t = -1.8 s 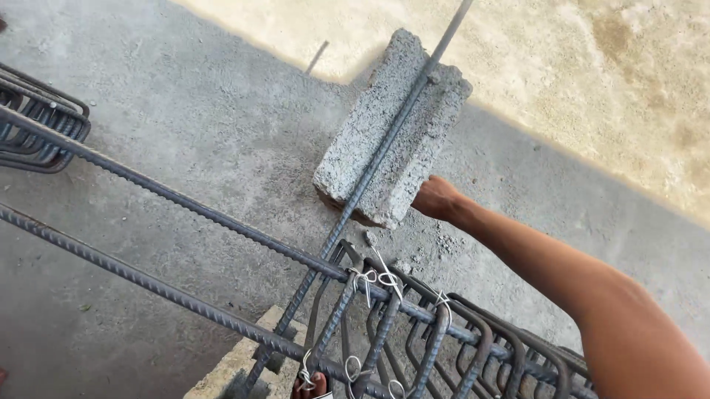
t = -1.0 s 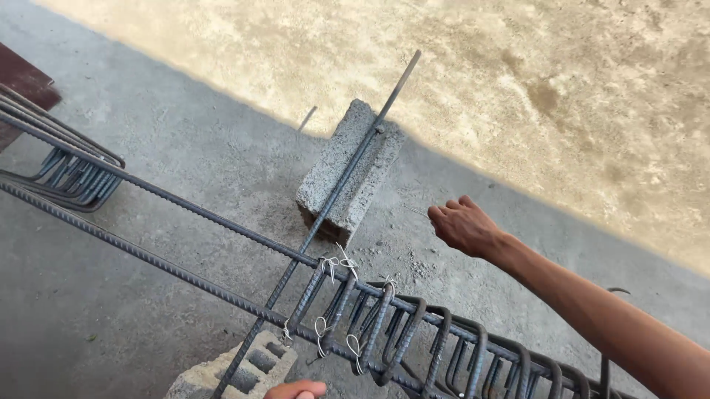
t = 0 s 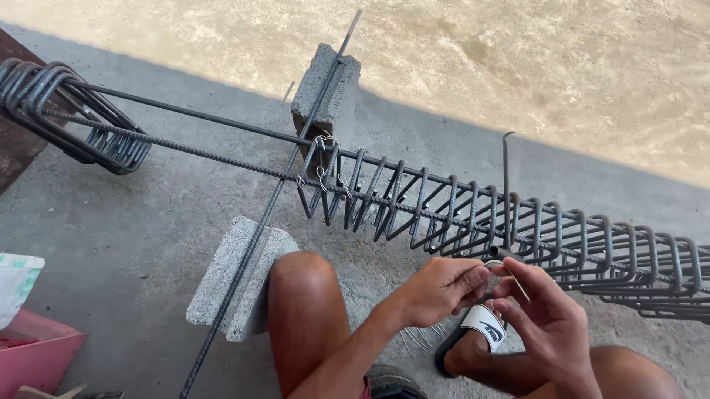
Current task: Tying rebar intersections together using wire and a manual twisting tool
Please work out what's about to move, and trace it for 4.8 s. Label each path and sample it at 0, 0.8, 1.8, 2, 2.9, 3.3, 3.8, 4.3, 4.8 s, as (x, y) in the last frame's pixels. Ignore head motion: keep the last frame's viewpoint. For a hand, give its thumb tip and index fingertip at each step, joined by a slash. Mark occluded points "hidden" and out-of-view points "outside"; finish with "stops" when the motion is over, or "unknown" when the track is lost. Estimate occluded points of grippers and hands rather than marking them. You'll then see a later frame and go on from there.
folded silver tie wire: (510, 275) (471, 253) (407, 197) (399, 203) (391, 183) (389, 181) (389, 180) (387, 172) (386, 163)
left hand: (489, 276)/(477, 304) (463, 222)/(462, 216) (386, 192)/(367, 193) (385, 196)/(371, 195) (376, 168)/(369, 176) (378, 170)/(365, 166) (379, 163)/(376, 169) (382, 165)/(383, 169) (378, 172)/(385, 167)
right hand: (502, 307)/(507, 266) (471, 233)/(462, 225) (427, 197)/(425, 200) (419, 197)/(416, 201) (396, 184)/(394, 181) (397, 182)/(392, 178) (398, 184)/(396, 183) (389, 175)/(392, 177) (389, 181)/(387, 157)

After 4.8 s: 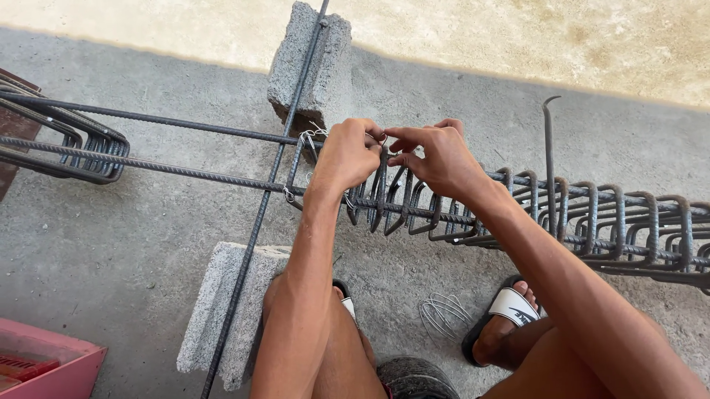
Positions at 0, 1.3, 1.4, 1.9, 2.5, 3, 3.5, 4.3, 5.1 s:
T-handled steel wire-twisting hook: (550, 182) (550, 182) (550, 182) (550, 182) (550, 182) (550, 182) (550, 182) (551, 195) (492, 190)
left hand: (376, 153)/(384, 146) (392, 153)/(385, 146) (388, 151)/(389, 147) (379, 142)/(370, 128) (375, 140)/(379, 137) (376, 138)/(377, 131) (380, 133)/(373, 124) (381, 131)/(375, 137) (387, 136)/(380, 141)
right hand: (389, 164)/(386, 136) (386, 153)/(386, 143) (384, 156)/(386, 143) (381, 158)/(385, 148) (377, 149)/(389, 154) (384, 146)/(387, 156) (521, 255)/(545, 228) (579, 251)/(572, 236) (564, 231)/(547, 205)

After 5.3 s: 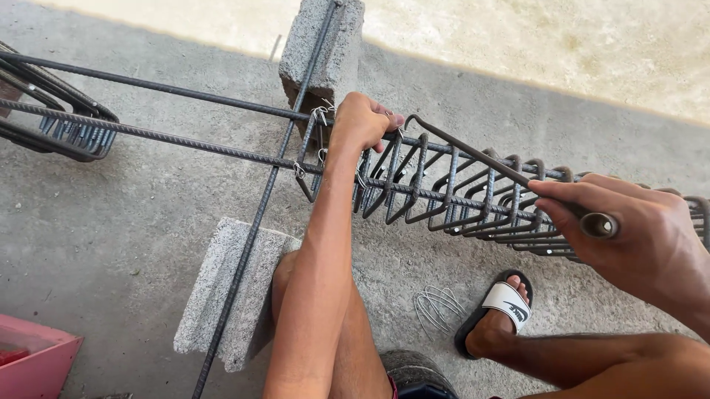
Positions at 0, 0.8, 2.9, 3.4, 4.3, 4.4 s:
T-handled steel wire-twisting hook: (497, 165) (497, 160) hidden hidden (498, 128) (498, 147)
right hand: (555, 212)/(539, 190) (559, 182)/(540, 165) unknown

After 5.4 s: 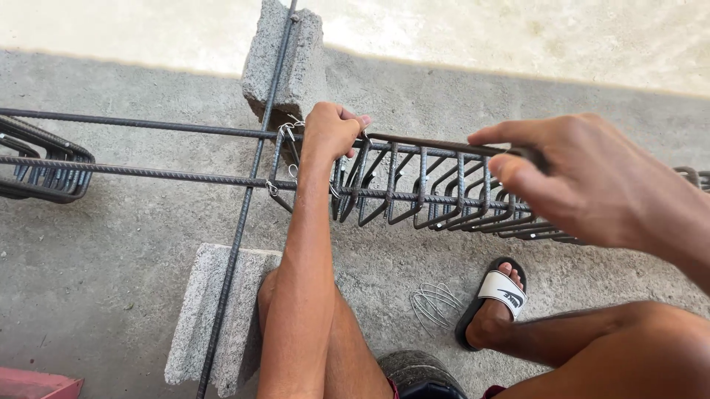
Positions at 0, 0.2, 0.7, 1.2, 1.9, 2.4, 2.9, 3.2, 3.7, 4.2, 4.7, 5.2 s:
T-handled steel wire-twisting hook: (449, 146) (444, 154) (434, 184) (458, 100) (464, 138) (459, 156) (470, 141) (464, 146) (473, 121) (474, 149) (464, 136) (457, 154)
right hand: (500, 159)/(479, 146) (500, 193)/(483, 154) (491, 240)/(467, 206) (508, 74)/(496, 73) (550, 154)/(509, 124) (531, 193)/(507, 156) (532, 161)/(513, 131) (514, 149)/(510, 149) (559, 134)/(498, 105) (541, 171)/(508, 138) (548, 164)/(507, 143) (534, 172)/(492, 150)

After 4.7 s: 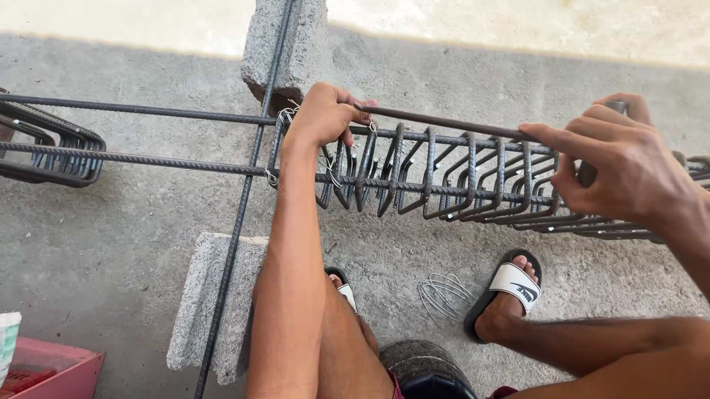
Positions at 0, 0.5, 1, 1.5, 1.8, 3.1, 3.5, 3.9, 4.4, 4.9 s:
T-handled steel wire-twisting hook: (477, 127) (470, 143) (527, 96) (615, 299) (650, 308) (602, 229) (612, 215) (623, 197) (633, 183) (627, 182)
left hand: (380, 108)/(371, 123) (375, 111)/(367, 124) (362, 113)/(347, 117) (345, 141)/(321, 151) (349, 143)/(329, 162) (362, 135)/(349, 148) (426, 273)/(428, 273) (436, 312)/(430, 299) (427, 329)/(430, 309) (426, 316)/(427, 316)
right hand: (570, 157)/(525, 134) (554, 166)/(508, 142) (580, 176)/(566, 138) (581, 310)/(564, 268) (606, 310)/(597, 270) (674, 268)/(665, 238) unknown

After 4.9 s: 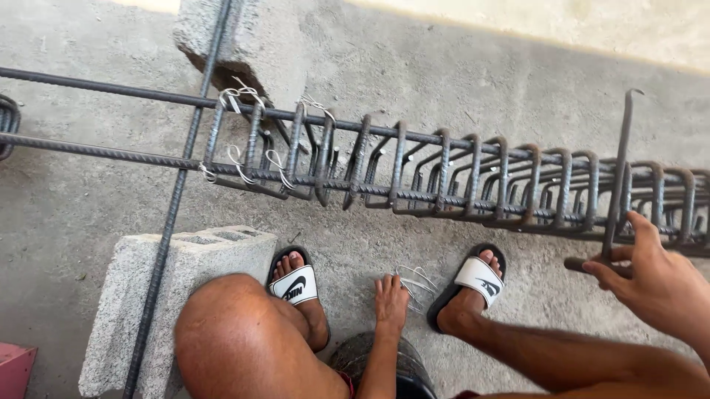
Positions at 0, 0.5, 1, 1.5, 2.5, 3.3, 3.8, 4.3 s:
T-handled steel wire-twisting hook: (619, 180) (631, 189) (673, 220) stops
folded silver tie wire: (399, 279) (409, 291) (417, 279) (460, 198) (425, 244) (443, 220) (439, 210) (435, 209)
left hand: (397, 300)/(397, 300) (409, 296)/(405, 296) (403, 274)/(408, 276) (469, 177)/(476, 164) (395, 164)/(421, 210) (416, 173)/(473, 181) (416, 166)/(448, 187) (404, 163)/(452, 167)
right hand: (589, 269)/(638, 213) (590, 260)/(644, 217) (642, 241)/(663, 221) (461, 271)/(472, 254) (425, 293)/(415, 279) (473, 277)/(461, 295) (459, 265)/(449, 282) (457, 265)/(447, 281)

